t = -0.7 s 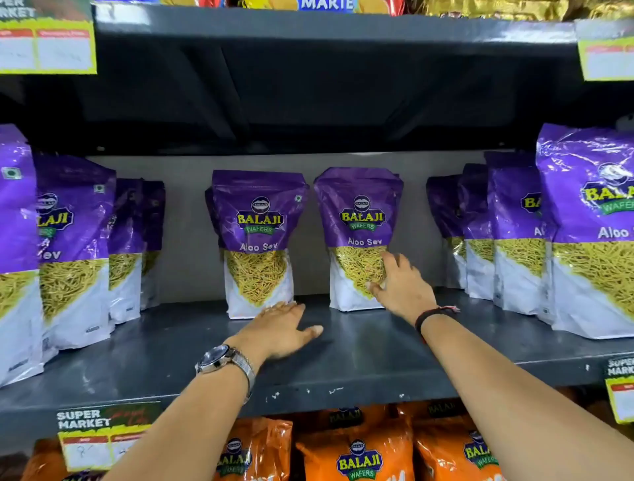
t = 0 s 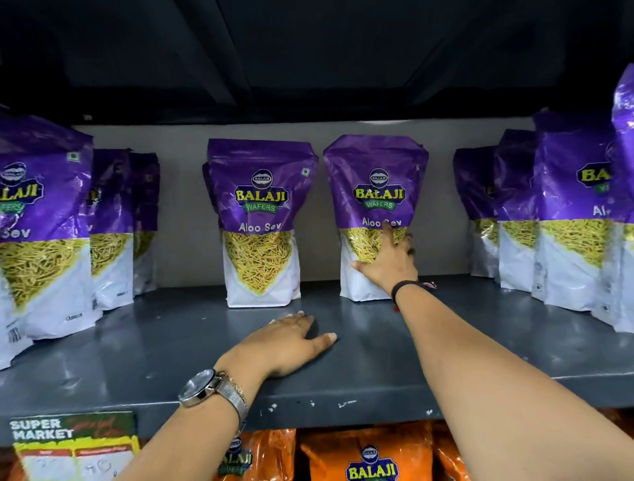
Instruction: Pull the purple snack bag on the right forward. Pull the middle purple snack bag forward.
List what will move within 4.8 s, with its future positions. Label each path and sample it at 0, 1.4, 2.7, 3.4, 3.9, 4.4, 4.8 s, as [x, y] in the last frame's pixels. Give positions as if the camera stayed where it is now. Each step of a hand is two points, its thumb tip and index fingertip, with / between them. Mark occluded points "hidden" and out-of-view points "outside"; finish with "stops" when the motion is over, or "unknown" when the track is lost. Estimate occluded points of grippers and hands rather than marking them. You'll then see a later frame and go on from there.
purple Aloo Sev snack bag: [375, 218] [403, 221] [425, 222] [431, 221] stops
purple Aloo Sev snack bag: [262, 223] [262, 223] [262, 223] [252, 222] [257, 222] [256, 221] [245, 224]
left hand: [335, 334]/[316, 310] [337, 334]/[316, 311] [336, 333]/[317, 321] [187, 334]/[178, 321] stops
right hand: [354, 260]/[388, 221] [378, 282]/[419, 222] [384, 296]/[462, 200] [219, 260]/[265, 210] [227, 261]/[258, 208] [223, 266]/[253, 210] [207, 276]/[243, 209]

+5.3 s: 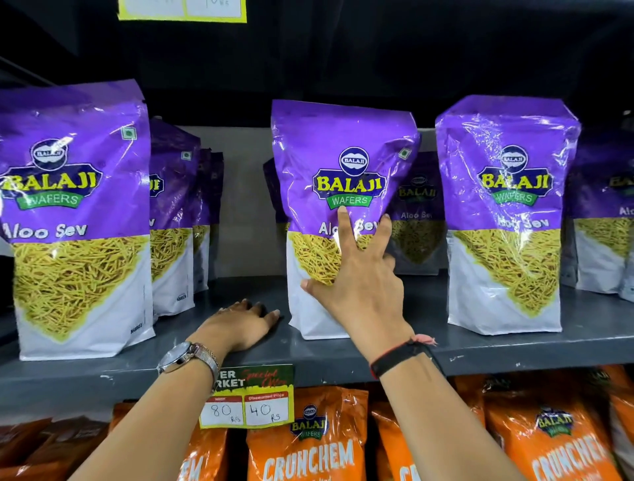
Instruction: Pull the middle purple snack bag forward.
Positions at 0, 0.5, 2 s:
right hand: [304, 279]/[342, 205] [299, 284]/[343, 201] [302, 290]/[331, 235]

